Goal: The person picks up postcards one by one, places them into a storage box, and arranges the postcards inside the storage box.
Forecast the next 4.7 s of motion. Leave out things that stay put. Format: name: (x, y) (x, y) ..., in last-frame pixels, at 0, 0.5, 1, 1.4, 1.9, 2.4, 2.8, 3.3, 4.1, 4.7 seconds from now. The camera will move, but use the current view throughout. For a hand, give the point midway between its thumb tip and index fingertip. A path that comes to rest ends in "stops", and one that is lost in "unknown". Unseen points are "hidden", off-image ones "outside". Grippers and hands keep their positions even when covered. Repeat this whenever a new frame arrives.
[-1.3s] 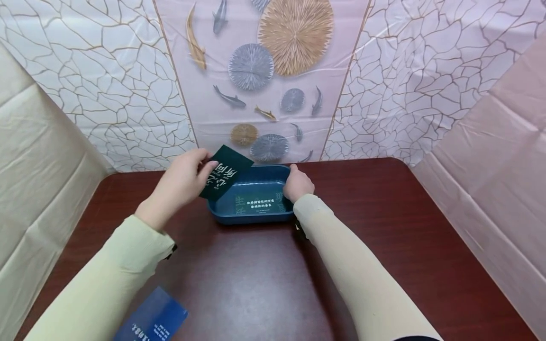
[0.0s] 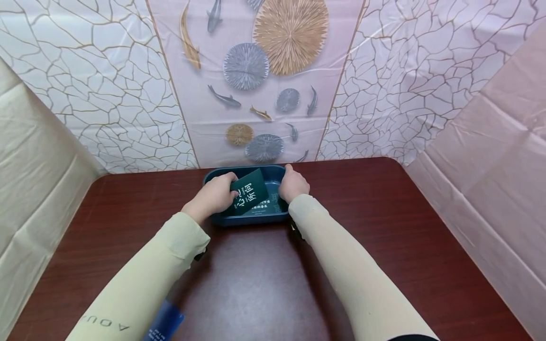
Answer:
dark green postcard with large white characters: (245, 192) (251, 197) (253, 201) stops
blue postcard with white text: (165, 325) (165, 325) (165, 325) (165, 325) (165, 325) (165, 325) (165, 325) (138, 338) stops
left hand: (245, 188) (249, 190) (254, 195) (261, 196) (260, 198) (250, 197) (208, 226) (180, 285) (178, 287) (177, 290)

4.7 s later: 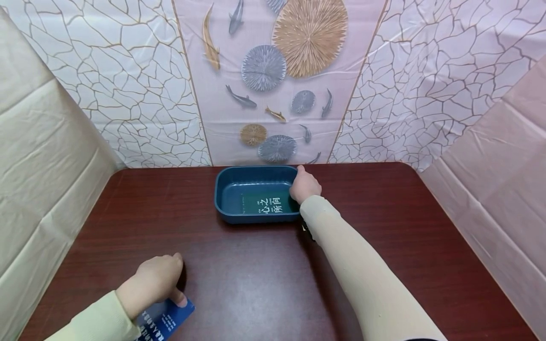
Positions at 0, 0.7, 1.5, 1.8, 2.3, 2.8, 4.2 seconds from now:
blue postcard with white text: (160, 320) (159, 308) (182, 259) (193, 240) (231, 199) (249, 180) (261, 197)
left hand: (188, 283) (186, 273) (205, 239) (215, 220) (233, 186) (261, 170) (263, 189)

